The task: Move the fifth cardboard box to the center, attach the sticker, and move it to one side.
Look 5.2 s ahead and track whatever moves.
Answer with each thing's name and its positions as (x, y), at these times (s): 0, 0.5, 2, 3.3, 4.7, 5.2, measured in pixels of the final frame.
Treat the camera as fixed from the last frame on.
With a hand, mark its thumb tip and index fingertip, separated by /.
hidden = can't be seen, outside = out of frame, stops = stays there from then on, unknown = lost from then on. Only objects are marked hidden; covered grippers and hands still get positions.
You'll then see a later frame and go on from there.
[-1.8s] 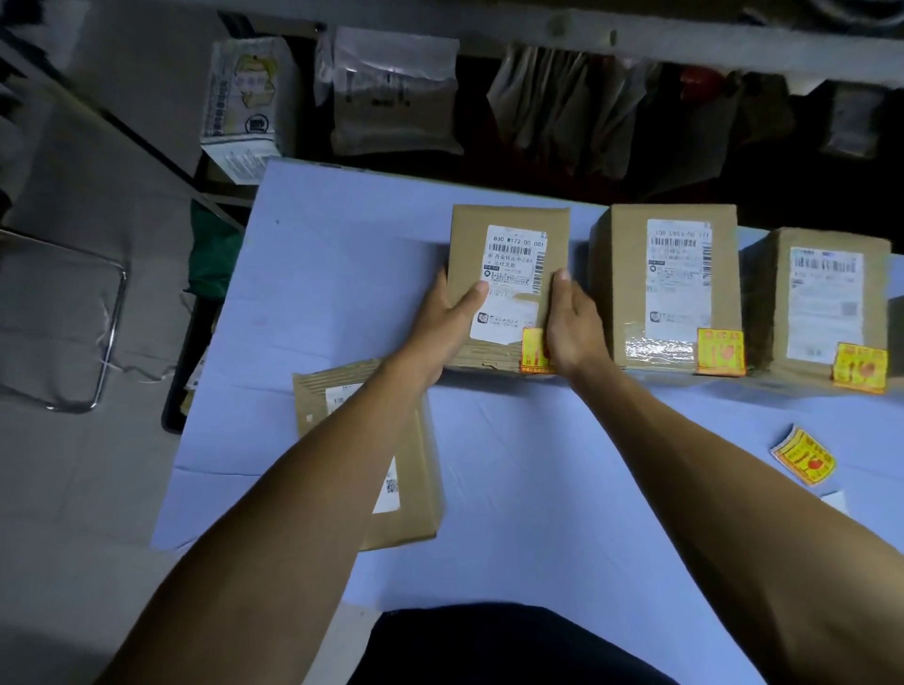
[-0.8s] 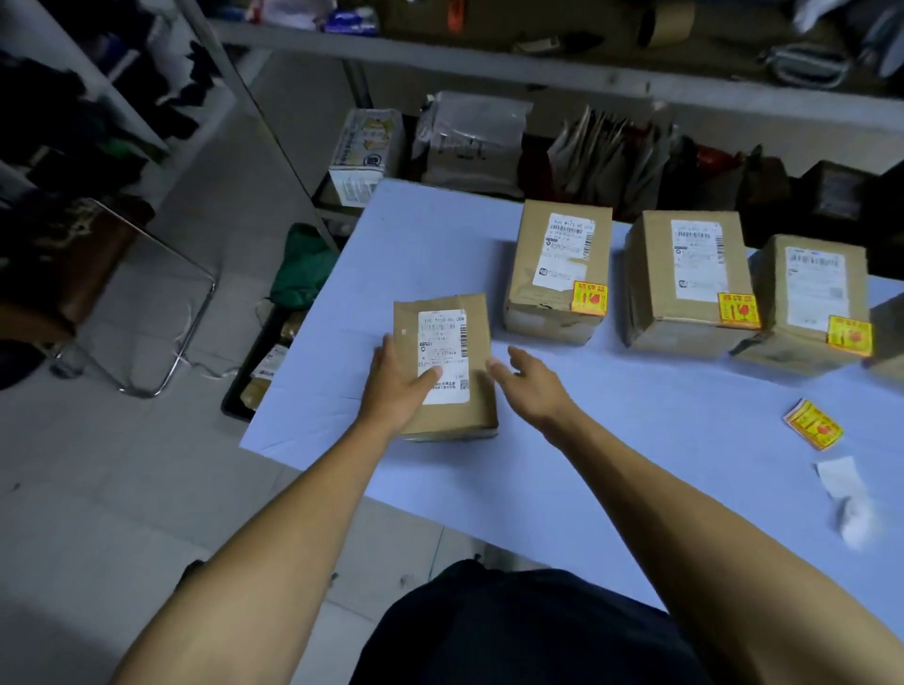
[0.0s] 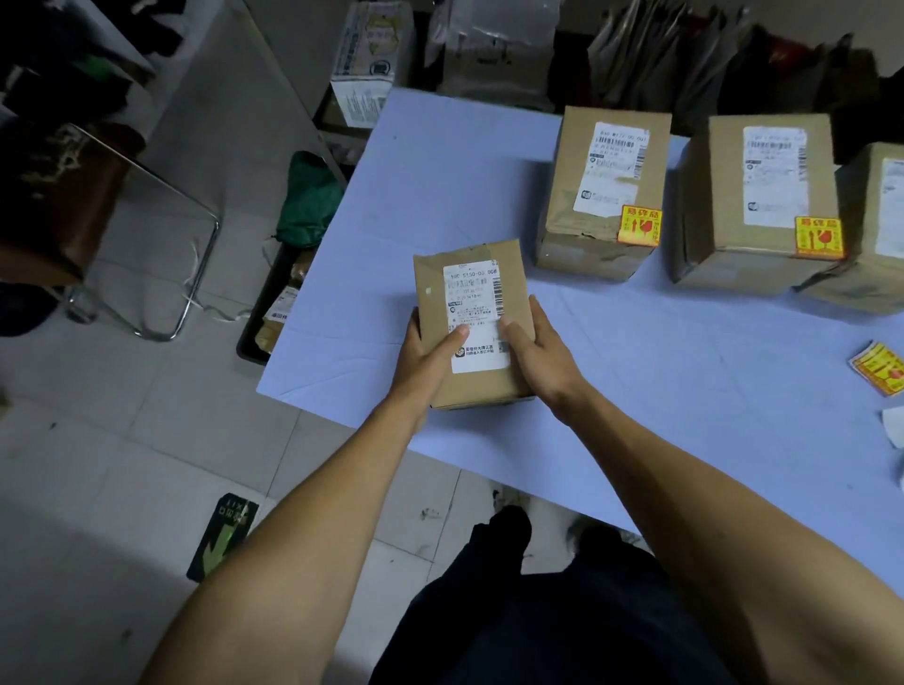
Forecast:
cardboard box with ribbed torn edge: (475, 323) (542, 259) (830, 399) stops
yellow and red fragile sticker: (880, 367) (880, 367) (877, 366) outside outside outside
left hand: (467, 333)/(449, 312) (533, 274)/(509, 236) (874, 379)/(867, 314) outside outside outside
right hand: (499, 314)/(522, 296) (592, 262)/(594, 221) outside outside outside outside

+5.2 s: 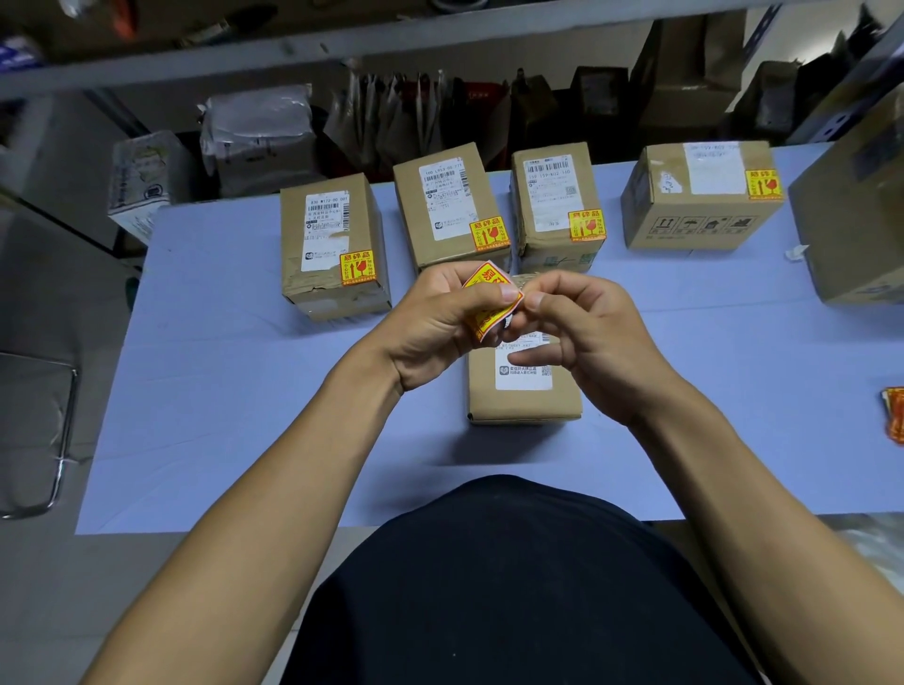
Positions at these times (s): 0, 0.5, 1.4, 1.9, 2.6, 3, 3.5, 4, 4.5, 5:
yellow and red fragile sticker: (490, 298) (491, 298) (539, 295) (555, 329) (538, 340) (550, 355) (557, 354) (538, 345) (535, 338) (560, 346)
left hand: (517, 300)/(519, 302) (516, 299)/(517, 301) (532, 305)/(537, 298) (546, 328)/(553, 316) (511, 334)/(519, 334) (526, 344)/(535, 342) (536, 341)/(546, 342) (538, 341)/(551, 338) (510, 334)/(515, 337) (542, 345)/(542, 348)
right hand: (523, 297)/(519, 309) (523, 299)/(518, 307) (545, 299)/(537, 311) (565, 323)/(553, 329) (643, 379)/(633, 385) (629, 384)/(638, 375) (616, 357)/(619, 363) (542, 341)/(546, 340) (543, 330)/(552, 332) (574, 337)/(579, 337)

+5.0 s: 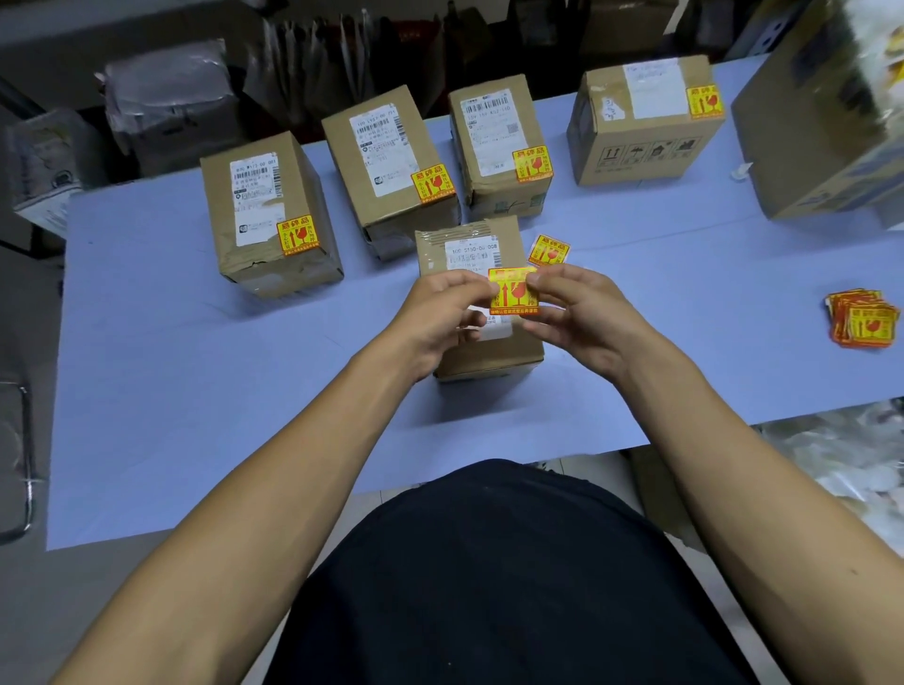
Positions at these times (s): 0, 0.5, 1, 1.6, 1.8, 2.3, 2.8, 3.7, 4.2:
cardboard box with ribbed torn edge: (477, 297) (477, 297) (477, 297) (477, 297) (477, 297) (477, 297) (478, 294) (388, 335) (287, 357)
yellow and red fragile sticker: (513, 290) (528, 317) (525, 342) (524, 341) (523, 342) (522, 340) (522, 341) (441, 381) (340, 399)
left hand: (495, 291)/(494, 293) (505, 312)/(510, 322) (500, 343)/(506, 354) (501, 343)/(501, 354) (503, 341)/(494, 352) (478, 340)/(453, 296) (464, 316)/(425, 280) (361, 320)/(359, 314) (259, 348)/(262, 338)
right hand: (525, 279)/(530, 278) (542, 310)/(543, 309) (534, 332)/(558, 313) (535, 331)/(558, 320) (531, 333)/(555, 323) (504, 309)/(505, 322) (523, 294)/(540, 285) (415, 288)/(418, 295) (305, 314)/(323, 322)

